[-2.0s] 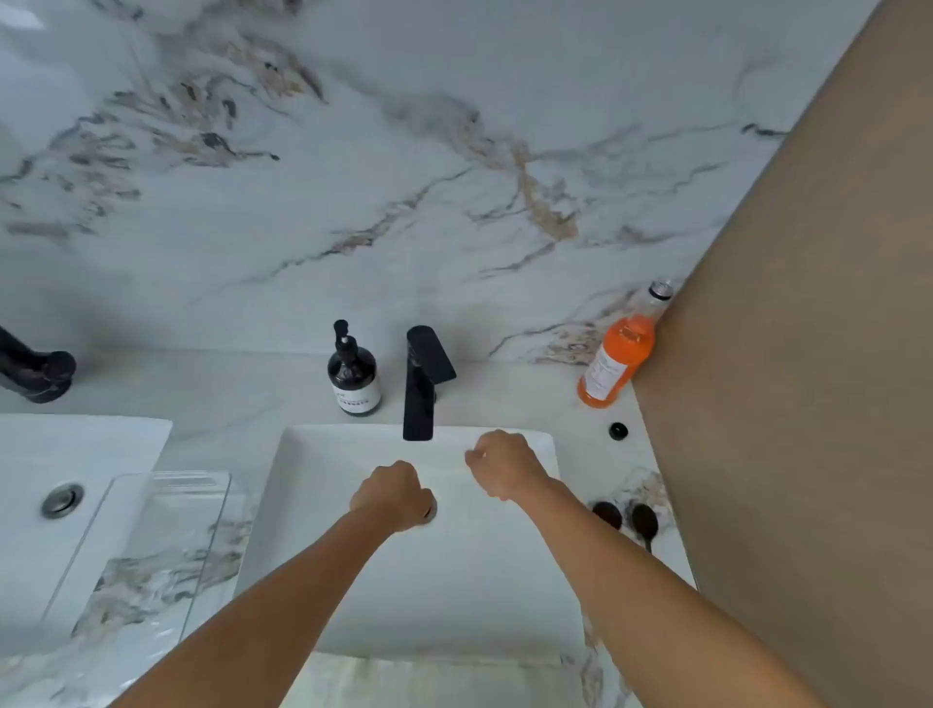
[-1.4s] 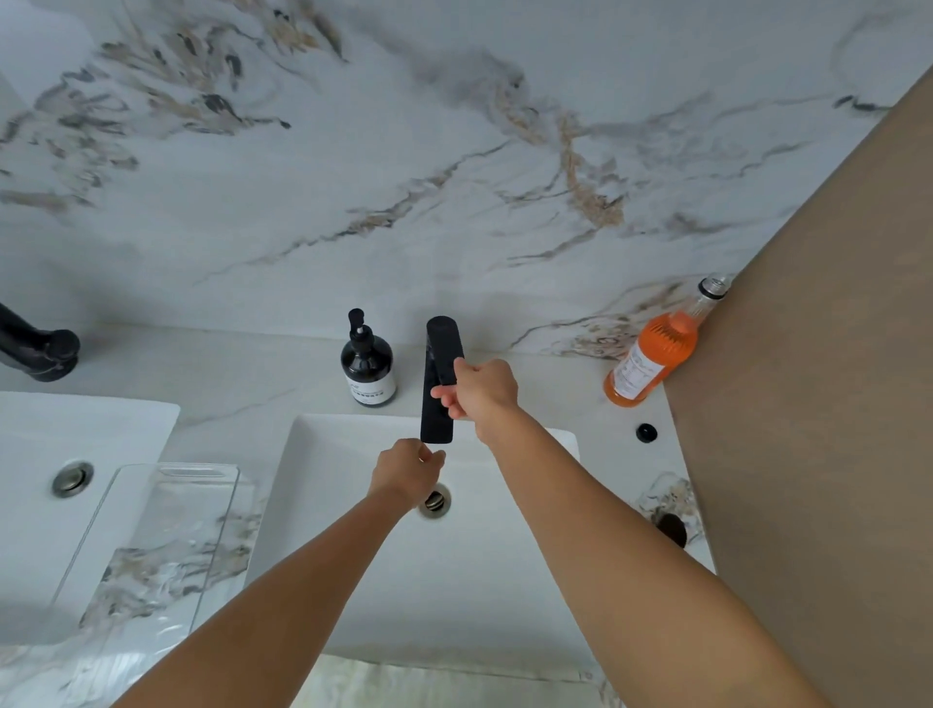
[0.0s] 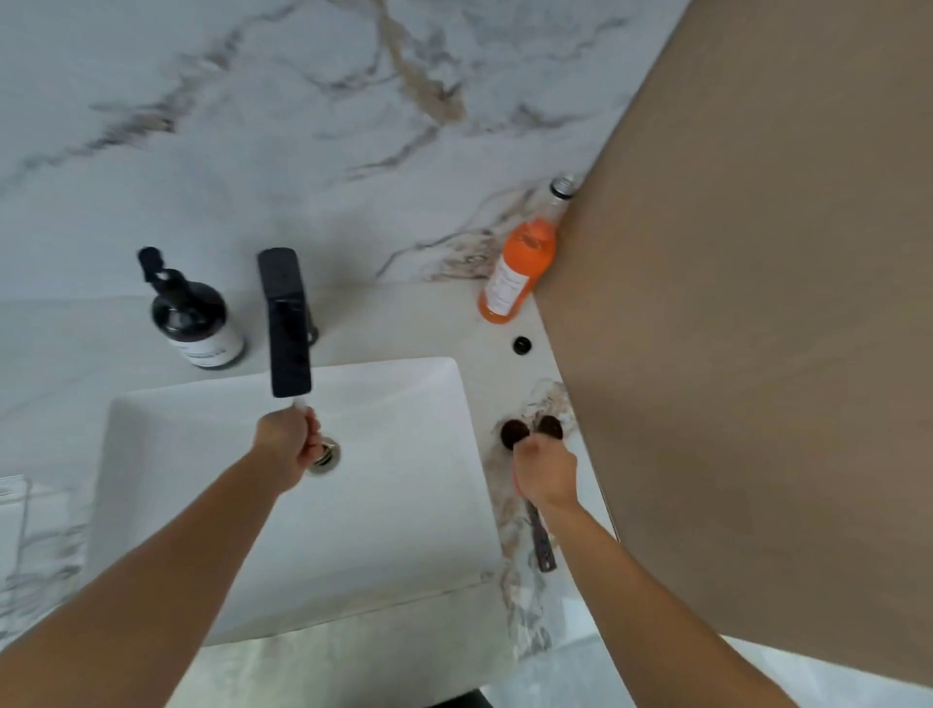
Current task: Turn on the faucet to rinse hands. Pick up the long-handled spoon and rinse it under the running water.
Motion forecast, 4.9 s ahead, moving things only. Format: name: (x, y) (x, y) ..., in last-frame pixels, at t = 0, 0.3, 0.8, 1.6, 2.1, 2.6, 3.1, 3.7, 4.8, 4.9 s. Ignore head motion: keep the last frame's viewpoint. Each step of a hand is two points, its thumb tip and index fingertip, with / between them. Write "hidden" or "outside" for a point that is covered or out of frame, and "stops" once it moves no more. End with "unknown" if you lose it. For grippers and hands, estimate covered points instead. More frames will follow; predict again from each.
dark long spoon with perforated flat end: (531, 504) (552, 476) (555, 486) (275, 493) (273, 477) (263, 465) (254, 460) (258, 471) (255, 468) (245, 473)
left hand: (302, 411)/(312, 416) (318, 414)/(323, 424) (306, 417)/(320, 420) (317, 415)/(317, 409) (309, 410)/(300, 404) (317, 408)/(323, 396) (320, 406)/(328, 382) (310, 421)/(329, 393) (324, 408)/(326, 405) (325, 407)/(333, 408)
right hand: (529, 456)/(515, 472) (524, 475)/(534, 475) (510, 476)/(526, 489) (326, 458)/(339, 469) (318, 453)/(323, 461) (319, 439)/(338, 450) (316, 439)/(333, 455) (324, 443)/(341, 457) (320, 438)/(306, 461) (316, 443)/(300, 461)

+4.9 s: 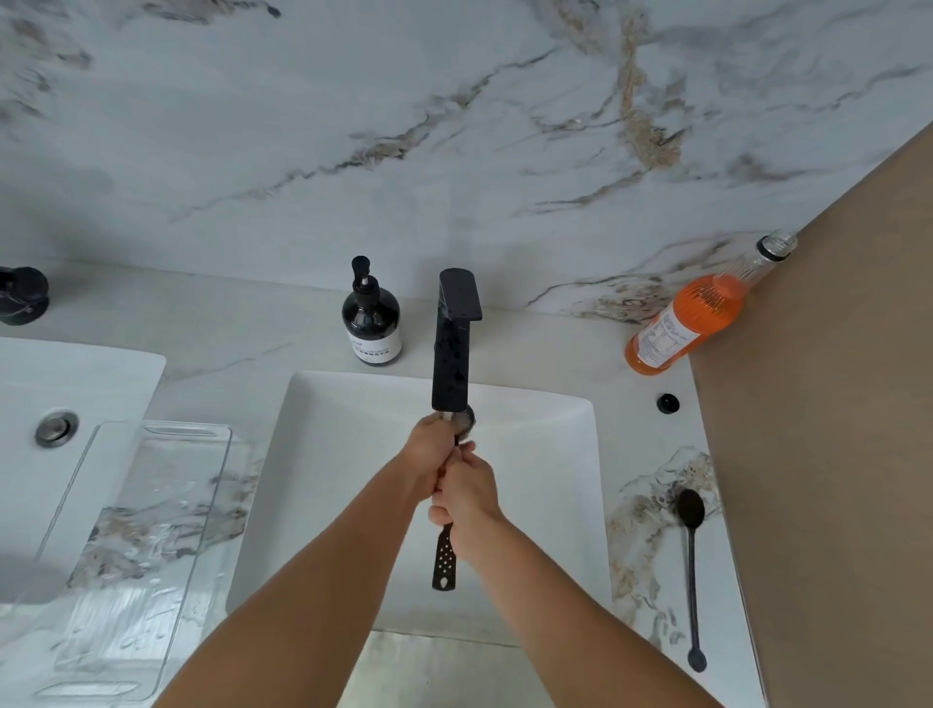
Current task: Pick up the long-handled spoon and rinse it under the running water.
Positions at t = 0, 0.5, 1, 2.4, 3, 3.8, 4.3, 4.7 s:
dark long spoon with perforated flat end: (452, 501) (471, 488) (429, 464) (405, 515) (392, 539) (364, 568) (335, 601) (318, 620)
left hand: (463, 423)/(470, 426) (455, 417)/(469, 416) (444, 423)/(464, 411) (423, 469)/(439, 481) (412, 508)/(431, 477) (395, 528)/(410, 539) (360, 563)/(366, 571) (332, 560)/(346, 565)
right hand: (452, 458)/(437, 472) (455, 433)/(451, 472) (445, 420)/(455, 422) (498, 383)/(469, 331) (447, 461)/(433, 464) (525, 470)/(498, 463) (446, 517)/(440, 500) (346, 535)/(349, 520)

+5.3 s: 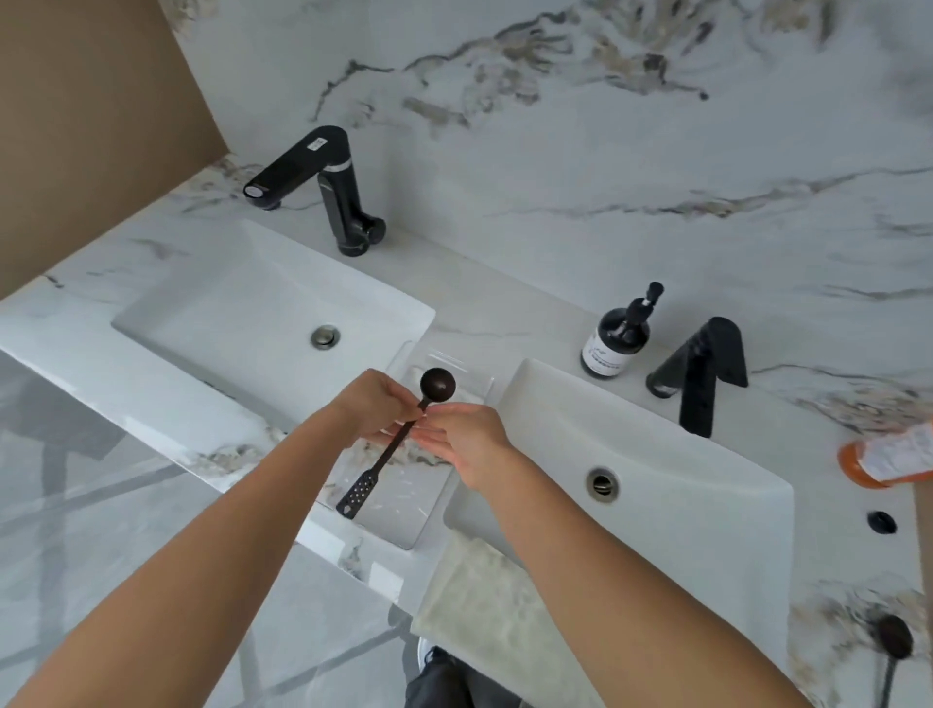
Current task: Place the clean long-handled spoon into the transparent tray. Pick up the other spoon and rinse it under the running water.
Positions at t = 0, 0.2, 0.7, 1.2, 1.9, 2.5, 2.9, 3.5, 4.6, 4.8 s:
dark long spoon with small round end: (888, 680) (888, 680) (888, 680) (888, 680) (888, 680) (887, 705) (887, 699) (806, 627) (720, 543) (701, 539)
left hand: (416, 415)/(420, 414) (401, 424)/(418, 423) (395, 428)/(403, 441) (503, 437)/(498, 426) outside/(803, 706) (836, 681)/(829, 694) (823, 660)/(820, 672) (707, 602)/(712, 617) (708, 523)/(724, 539) (694, 508)/(708, 527)
right hand: (424, 424)/(424, 417) (425, 427)/(415, 423) (414, 442)/(396, 426) (537, 459)/(517, 451) outside (880, 697)/(880, 705) (864, 686)/(877, 706) (791, 619)/(790, 627) (709, 538)/(712, 544) (690, 536)/(695, 540)

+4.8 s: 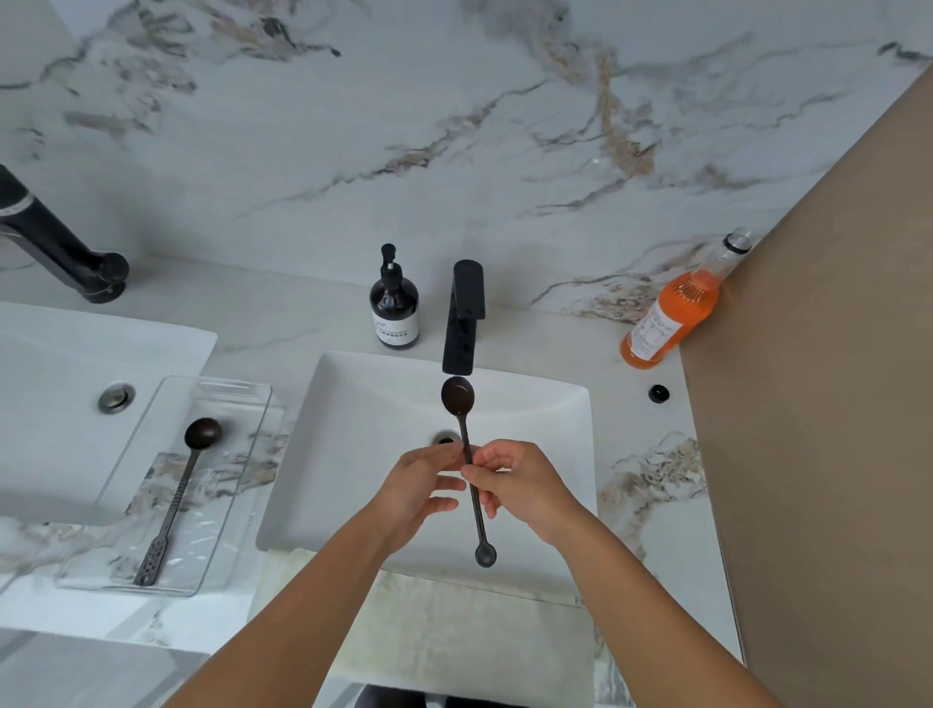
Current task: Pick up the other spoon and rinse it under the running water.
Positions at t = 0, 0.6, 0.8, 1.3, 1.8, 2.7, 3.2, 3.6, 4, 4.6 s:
dark long spoon with small round end: (469, 470) (444, 479) (450, 478) (453, 474) (458, 467) (459, 460) (462, 457) (452, 456) (433, 447) (452, 457)
left hand: (460, 444)/(482, 457) (449, 450)/(459, 458) (458, 450)/(466, 459) (463, 446)/(471, 453) (466, 438)/(474, 445) (465, 433)/(475, 438) (467, 423)/(478, 432) (461, 420)/(472, 430) (439, 415)/(457, 424) (456, 422)/(469, 425)
right hand: (463, 471)/(470, 473) (500, 343)/(500, 348) (467, 309)/(467, 320) (473, 298)/(475, 303) (472, 297)/(476, 303) (451, 393)/(441, 413) (447, 393)/(446, 395) (449, 391)/(447, 389) (447, 392)/(445, 389) (452, 403)/(437, 382)

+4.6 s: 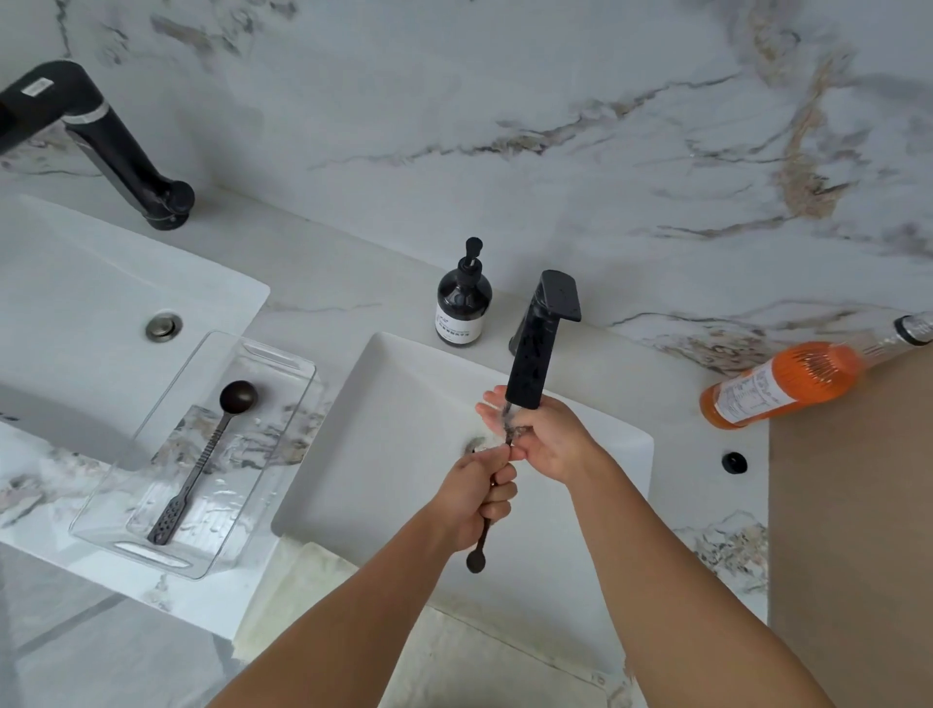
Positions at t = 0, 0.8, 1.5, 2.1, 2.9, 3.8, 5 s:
dark long spoon with small round end: (493, 489) (484, 473) (487, 460) (481, 532) (553, 547) (550, 556) (521, 566)
left hand: (505, 451)/(520, 460) (522, 412)/(522, 426) (505, 411)/(515, 417) (488, 459)/(503, 469) (502, 486)/(521, 468) (468, 525)/(490, 508) (477, 497)/(518, 477)
right hand: (504, 428)/(493, 400) (509, 441)/(492, 407) (563, 369)/(549, 304) (488, 486)/(456, 515) (544, 509)/(538, 551) (545, 519)/(538, 562) (518, 520)/(505, 574)

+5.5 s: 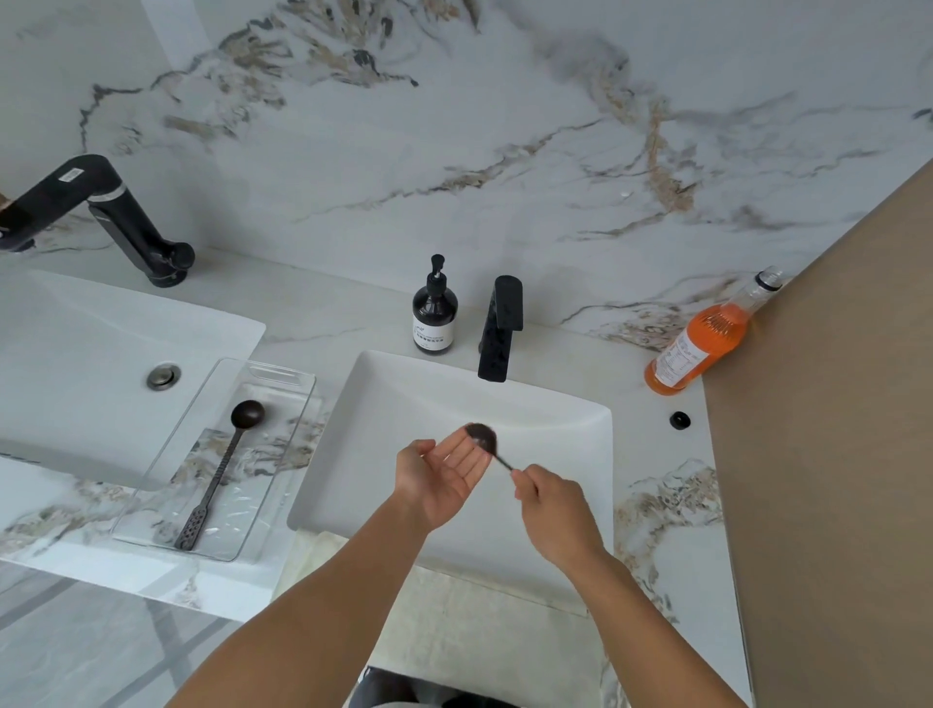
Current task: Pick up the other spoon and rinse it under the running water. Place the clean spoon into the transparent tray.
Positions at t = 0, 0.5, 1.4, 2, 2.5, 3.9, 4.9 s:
dark long spoon with small round end: (529, 488) (484, 515) (500, 464) (399, 492) (379, 484) (249, 474) (240, 479)
left hand: (444, 445)/(479, 431) (480, 446)/(493, 450) (486, 476)/(509, 478) (420, 476)/(416, 477) (397, 472)/(400, 464) (254, 464)/(268, 451) (249, 428)/(254, 434)
right hand: (519, 468)/(521, 502) (488, 492)/(474, 524) (521, 458)/(502, 459) (528, 491)/(523, 458) (492, 498)/(488, 496) (246, 469)/(248, 463) (289, 479)/(277, 480)

